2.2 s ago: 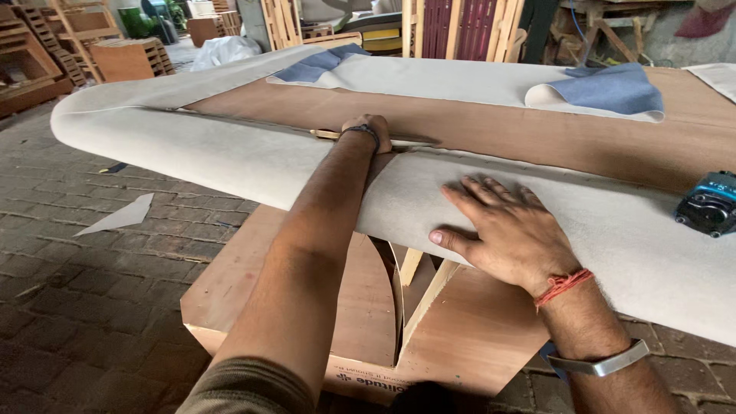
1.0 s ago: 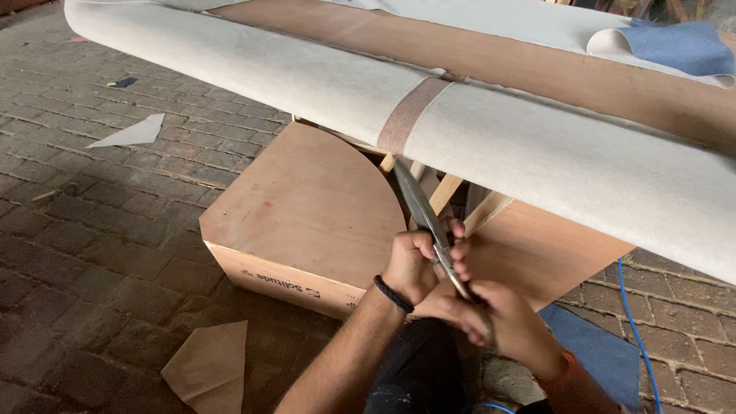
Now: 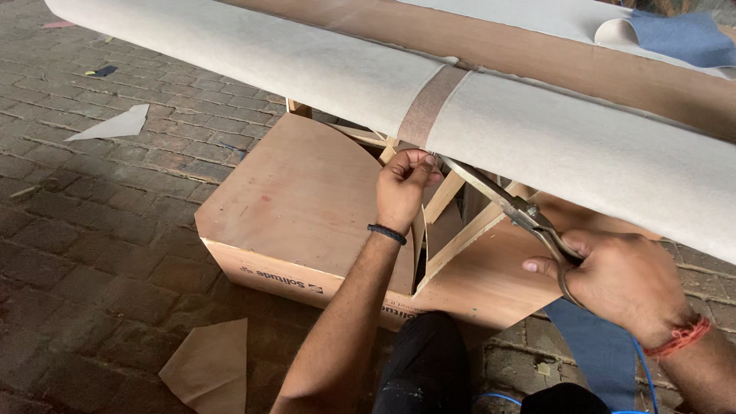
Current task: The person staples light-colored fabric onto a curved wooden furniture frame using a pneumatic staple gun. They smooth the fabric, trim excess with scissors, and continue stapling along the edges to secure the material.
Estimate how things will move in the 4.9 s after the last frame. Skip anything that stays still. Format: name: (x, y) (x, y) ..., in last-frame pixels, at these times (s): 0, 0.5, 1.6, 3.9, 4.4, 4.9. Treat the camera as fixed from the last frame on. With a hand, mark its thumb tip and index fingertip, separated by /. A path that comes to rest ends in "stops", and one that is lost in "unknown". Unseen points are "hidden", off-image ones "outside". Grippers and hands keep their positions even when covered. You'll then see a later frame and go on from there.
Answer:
large brass-handled scissors: (523, 214) (527, 210) (562, 201) hidden hidden (574, 131)
light grey upholstery fabric: (460, 121) (474, 122) (466, 118) (594, 224) stops
right hand: (526, 272)/(571, 270) (534, 263)/(580, 259) (564, 261)/(591, 266) unknown

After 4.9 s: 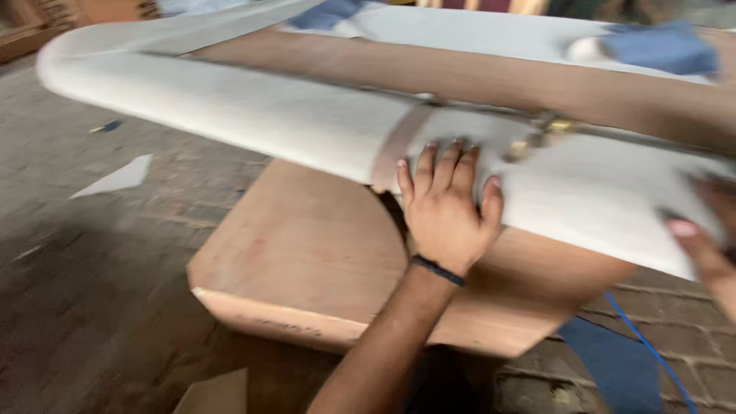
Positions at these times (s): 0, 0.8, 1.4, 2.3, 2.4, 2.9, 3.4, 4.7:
left hand: (489, 181)/(464, 145) outside outside outside outside (648, 388)/(656, 355) (683, 398)/(719, 350) outside

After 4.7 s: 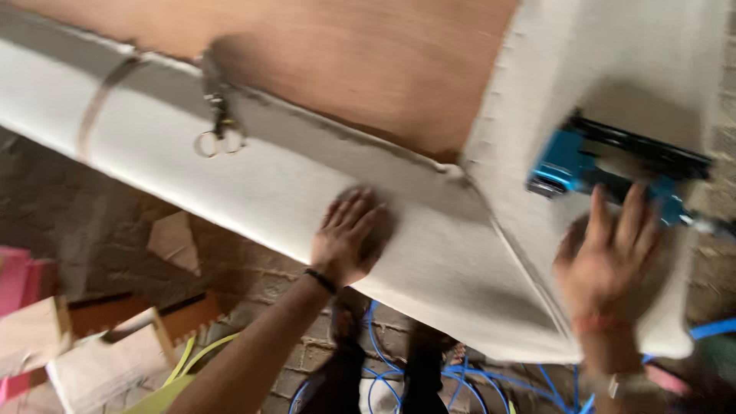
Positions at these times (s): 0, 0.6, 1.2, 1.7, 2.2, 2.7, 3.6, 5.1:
large brass-handled scissors: (217, 110) (232, 103) (449, 200) (349, 190) stops
blue pneumatic staple gun: (615, 170) (602, 191) stops
light grey upholstery fabric: (322, 190) (322, 190) (322, 190) (530, 246) (537, 218) (508, 193) (483, 164) (386, 139)
left hand: (379, 240)/(378, 204) (271, 148)/(233, 127) (471, 251)/(464, 212) (535, 295)/(538, 247) (565, 318)/(592, 281) (545, 331)/(576, 288) (534, 314)/(566, 297) (415, 238)/(415, 200)
right hand: (574, 232)/(592, 202) (478, 269)/(512, 234) (506, 345)/(504, 335) (574, 359)/(561, 314) (567, 353)/(604, 319) (535, 299)/(546, 274) (510, 248)/(511, 223) (414, 264)/(414, 239)

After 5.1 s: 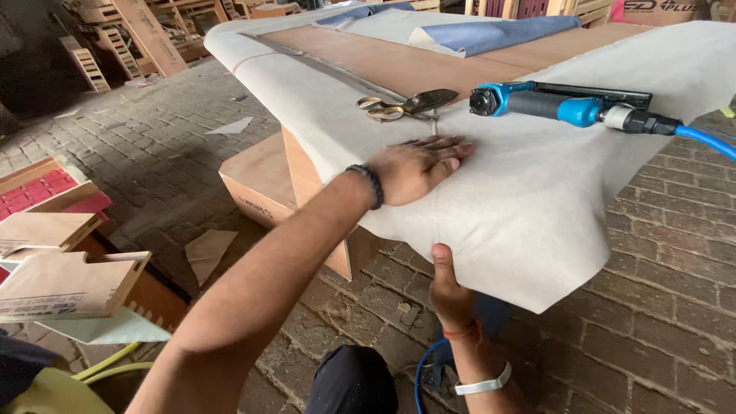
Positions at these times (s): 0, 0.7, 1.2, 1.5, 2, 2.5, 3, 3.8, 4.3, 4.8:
blue pneumatic staple gun: (546, 103) (546, 103) (561, 102) (562, 114) (549, 379) (464, 285) (455, 280) (511, 91) (501, 117) (501, 117)
light grey upholstery fabric: (449, 190) (463, 181) (460, 161) (453, 160) (447, 156) (446, 158) (441, 160) (438, 166) (437, 179) (437, 179)
left hand: (453, 168)/(464, 148) (461, 246)/(479, 174) (461, 222)/(485, 170) (460, 225)/(483, 169) (451, 201)/(474, 165) (442, 198)/(461, 165) (439, 197)/(456, 167) (474, 229)/(468, 170) (433, 149)/(427, 109) (394, 128)/(394, 128)
right hand: (438, 250)/(447, 228) (457, 245)/(455, 235) (527, 139)/(558, 88) (539, 142)/(584, 97) (528, 343)/(553, 322) (449, 275)/(466, 251) (453, 265)/(468, 242) (500, 134)/(512, 75) (475, 176)/(485, 160) (479, 153)/(483, 143)

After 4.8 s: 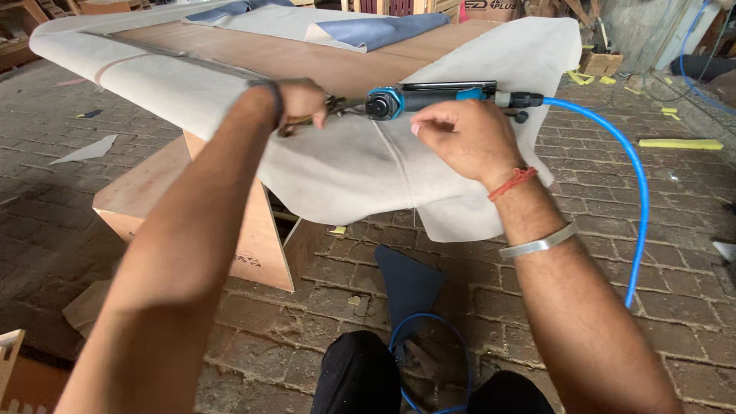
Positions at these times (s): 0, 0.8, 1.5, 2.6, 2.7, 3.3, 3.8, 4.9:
large brass-handled scissors: (328, 109) (444, 299) (562, 260) (481, 194) (480, 196) (447, 211) (434, 227) (333, 94)
light grey upholstery fabric: (397, 161) (397, 161) (392, 163) (394, 164) (394, 161) (398, 160) (399, 152) (359, 161)
light grey fabric offcut: hidden hidden hidden (462, 229) (462, 230) (464, 269) (428, 271) hidden
left hand: (322, 122)/(320, 122) (490, 308)/(483, 306) (443, 222)/(437, 218) (469, 241)/(457, 251) (467, 247)/(454, 254) (473, 292)/(463, 293) (438, 310)/(435, 305) (303, 166)/(306, 151)
right hand: (416, 132)/(416, 123) (505, 364)/(478, 341) (578, 327)/(619, 308) (512, 244)/(546, 218) (502, 239)/(529, 212) (474, 265)/(514, 233) (470, 271)/(512, 248) (336, 107)/(350, 110)

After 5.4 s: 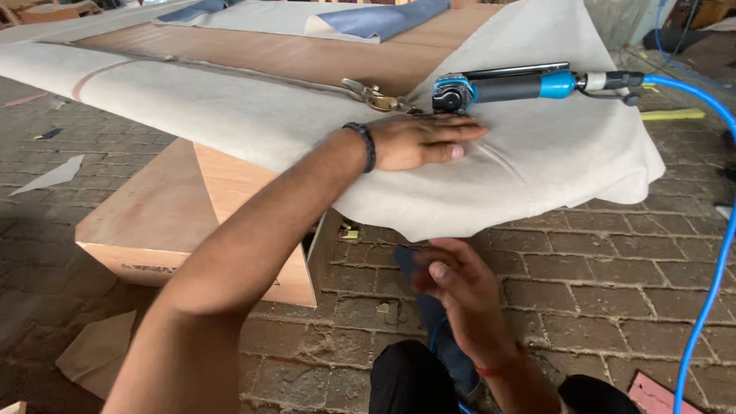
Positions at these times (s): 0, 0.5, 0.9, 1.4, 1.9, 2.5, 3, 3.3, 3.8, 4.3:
blue pneumatic staple gun: (504, 87) (504, 87) (504, 87) (478, 88) (588, 292) (442, 251) (436, 256) (409, 246) (441, 261) (481, 281)
light grey upholstery fabric: (483, 167) (464, 178) (467, 169) (466, 152) (455, 137) (450, 136) (448, 134) (445, 132) (449, 136) (458, 144)
left hand: (461, 157)/(483, 132) (459, 247)/(508, 185) (442, 220)/(489, 165) (436, 195)/(469, 153) (429, 185)/(467, 146) (428, 177)/(461, 142) (409, 180)/(460, 144) (406, 175)/(447, 141) (430, 213)/(463, 145) (466, 206)/(483, 149)
right hand: (443, 260)/(432, 244) (433, 264)/(436, 247) (444, 228)/(441, 220) (491, 107)/(493, 72) (570, 278)/(594, 227) (439, 240)/(449, 218) (431, 248)/(439, 221) (420, 242)/(420, 213) (436, 254)/(445, 230) (471, 274)/(476, 256)

